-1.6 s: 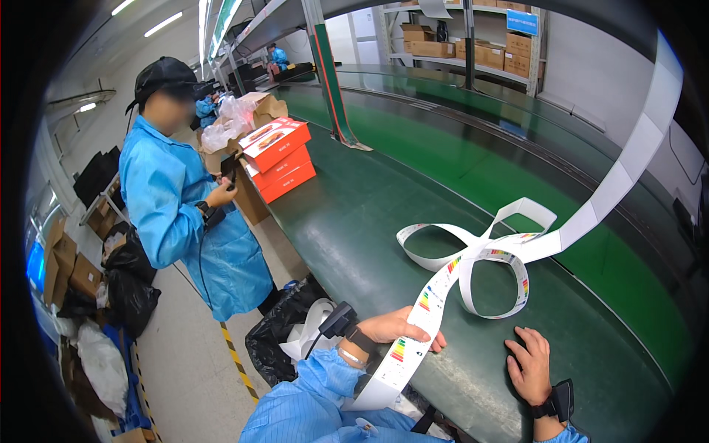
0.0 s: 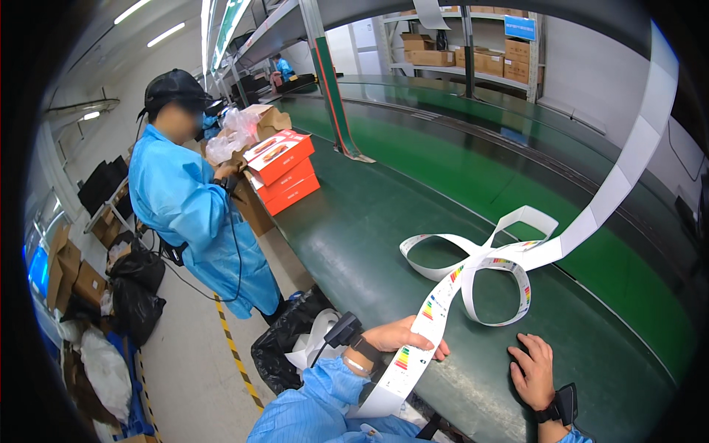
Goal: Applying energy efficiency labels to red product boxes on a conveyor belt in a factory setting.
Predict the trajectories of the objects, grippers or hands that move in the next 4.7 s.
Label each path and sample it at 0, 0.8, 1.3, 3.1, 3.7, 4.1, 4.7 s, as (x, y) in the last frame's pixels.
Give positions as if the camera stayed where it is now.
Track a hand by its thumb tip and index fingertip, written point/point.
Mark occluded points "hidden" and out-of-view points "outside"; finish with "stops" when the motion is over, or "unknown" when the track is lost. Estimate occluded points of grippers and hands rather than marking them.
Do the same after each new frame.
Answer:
long strip of energy labels: (433, 310) (524, 252) (511, 241) (515, 259) (437, 326) (428, 325) (427, 325)
left hand: (433, 347)/(445, 335) (429, 338)/(437, 334) (424, 316)/(431, 312) (378, 345)/(392, 338) (437, 335)/(449, 332) (438, 337)/(450, 333) (428, 334)/(440, 331)
right hand: (515, 367)/(514, 352) (595, 420)/(601, 414) unknown

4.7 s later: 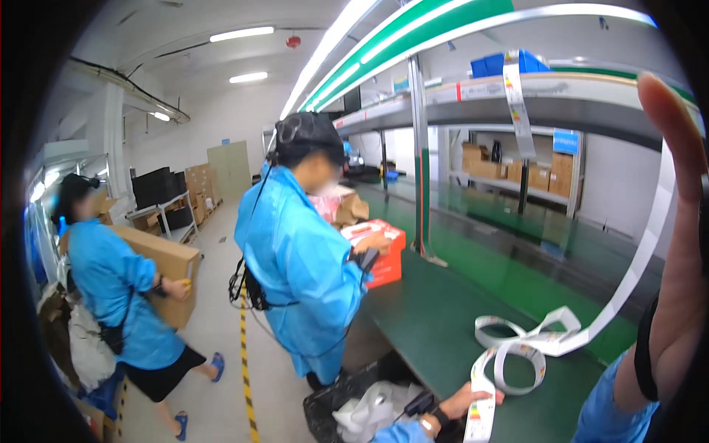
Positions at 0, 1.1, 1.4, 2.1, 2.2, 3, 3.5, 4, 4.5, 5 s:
left hand: (483, 395)/(492, 393) (469, 401)/(477, 396) (474, 405)/(482, 400) (464, 406)/(476, 408) (466, 411)/(479, 412) (462, 414)/(478, 407) (457, 415)/(474, 409) (458, 415)/(475, 407) (460, 414)/(477, 405) (468, 413)/(483, 410)

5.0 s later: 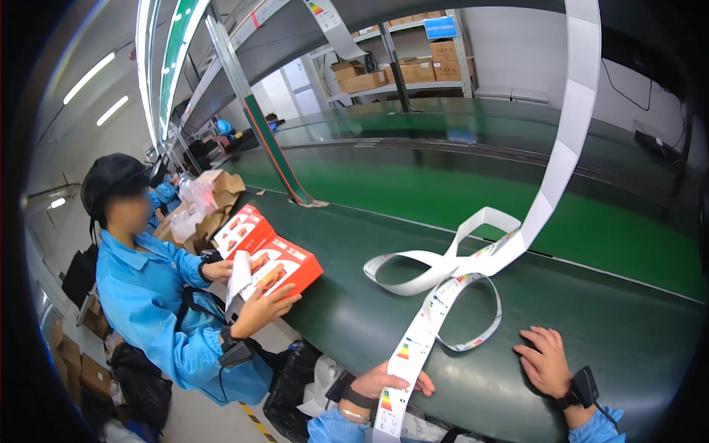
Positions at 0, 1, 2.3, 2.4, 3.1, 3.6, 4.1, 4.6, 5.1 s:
long strip of energy labels: (417, 341) (243, 293) (425, 301) (426, 305) (442, 310) (440, 318) (434, 319) (427, 326) (411, 342)
red product box: (255, 266) (272, 272) (534, 371) (533, 380) (546, 340) (543, 322) (535, 343) (529, 346) (529, 346)
red product box: (286, 275) (304, 294) (529, 331) (530, 337) (534, 393) (526, 394) stops
left hand: (406, 386)/(429, 369) (246, 294)/(257, 290) (424, 354)/(442, 341) (423, 360)/(441, 347) (460, 356)/(467, 339) (450, 332)/(462, 322) (441, 349)/(458, 337) (444, 365)/(456, 352) (426, 388)/(438, 376)
right hand: (522, 363)/(515, 352) (311, 263)/(321, 253) (586, 371)/(580, 342) (577, 375)/(577, 348) (575, 378)/(569, 373) (568, 351)/(582, 318) (579, 361)/(585, 331) (560, 372)/(560, 357) (445, 413)/(445, 391)

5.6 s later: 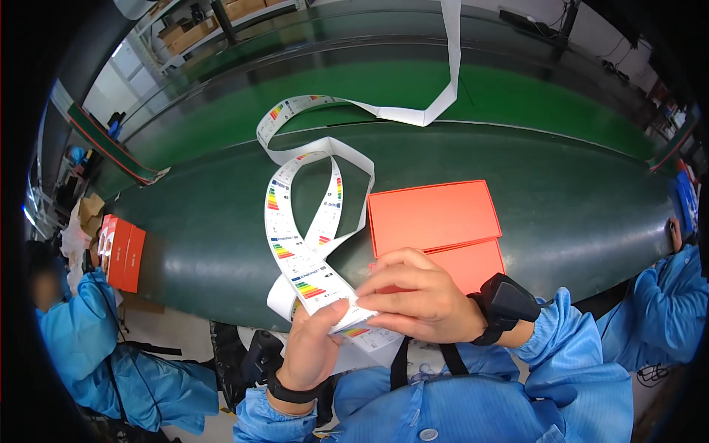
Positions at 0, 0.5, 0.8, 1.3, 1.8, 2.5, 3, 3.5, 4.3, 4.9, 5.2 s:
long strip of energy labels: (297, 260) (307, 242) (276, 233) (290, 228) (286, 224) (279, 225) (271, 231) (220, 291) (232, 263) (207, 264) (218, 270)
energy label sticker: (357, 327) (363, 306) (402, 214) (380, 234) (373, 232) (358, 230) (339, 223) stops
energy label sticker: hidden hidden hidden hidden hidden hidden hidden (254, 315) (267, 316) (288, 274) (293, 285)
left hand: (337, 302)/(347, 280) (343, 284)/(364, 275) (308, 265)/(325, 253) (335, 282)/(350, 265) (328, 282)/(340, 264) (321, 276)/(330, 261) (312, 278)/(325, 265) (295, 342)/(300, 299) (256, 296)/(270, 275) (228, 298)/(245, 273) (251, 310)/(266, 285)
right hand: (376, 320)/(365, 300) (396, 334)/(378, 326) (417, 198)/(396, 173) (373, 224)/(342, 186) (365, 224)/(343, 188) (366, 222)/(346, 191) (370, 206)/(359, 174) (286, 318)/(275, 305) (284, 310)/(264, 304) (289, 263)/(265, 236) (289, 276)/(263, 243)

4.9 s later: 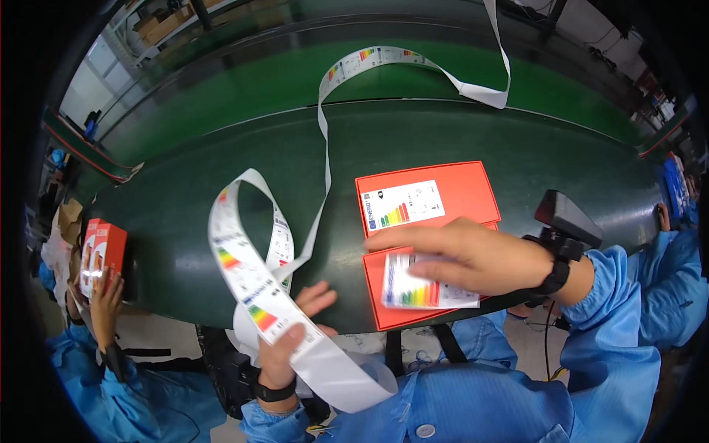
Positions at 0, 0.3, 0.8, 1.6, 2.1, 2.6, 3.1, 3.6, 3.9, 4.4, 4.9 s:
long strip of energy labels: (246, 279) (260, 285) (253, 275) (245, 272) (229, 278) (178, 346) (177, 316) (161, 303) (144, 304) (216, 350) (292, 322)
red product box: (427, 199) (427, 199) (427, 199) (427, 199) (510, 155) (570, 161) stops
red product box: (432, 282) (432, 282) (432, 282) (432, 282) (495, 198) (551, 190) stops
energy label sticker: (402, 206) (402, 206) (402, 206) (402, 206) (496, 145) (568, 145) stops
energy label sticker: (430, 284) (396, 294) (378, 284) (357, 276) (476, 182) (552, 168) stops
red product box: hidden (127, 253) (127, 253) (127, 253) (127, 253) (127, 253) (130, 253) (128, 252) (113, 223) (307, 258) (396, 212)
red product box: (103, 257) (103, 257) (103, 257) (103, 257) (103, 257) (103, 257) (148, 260) (147, 257) (123, 244) (342, 324) (445, 274)
left hand: (296, 327)/(300, 283) (329, 337)/(334, 295) (324, 331)/(338, 300) (314, 323)/(322, 291) (264, 346)/(266, 319) (143, 355)/(131, 341) (131, 296)/(138, 287) (134, 286)/(137, 278) (128, 283)/(106, 281) (332, 369)/(352, 383) (356, 307)/(376, 294)
right hand: (419, 266)/(379, 231) (383, 282)/(336, 239) (362, 272)/(322, 231) (368, 276)/(342, 228) (471, 218)/(462, 172) (281, 168)/(264, 130) (131, 223)/(141, 199) (144, 227)/(144, 214) (157, 170)/(151, 169) (400, 189)/(353, 192) (473, 219)/(460, 196)

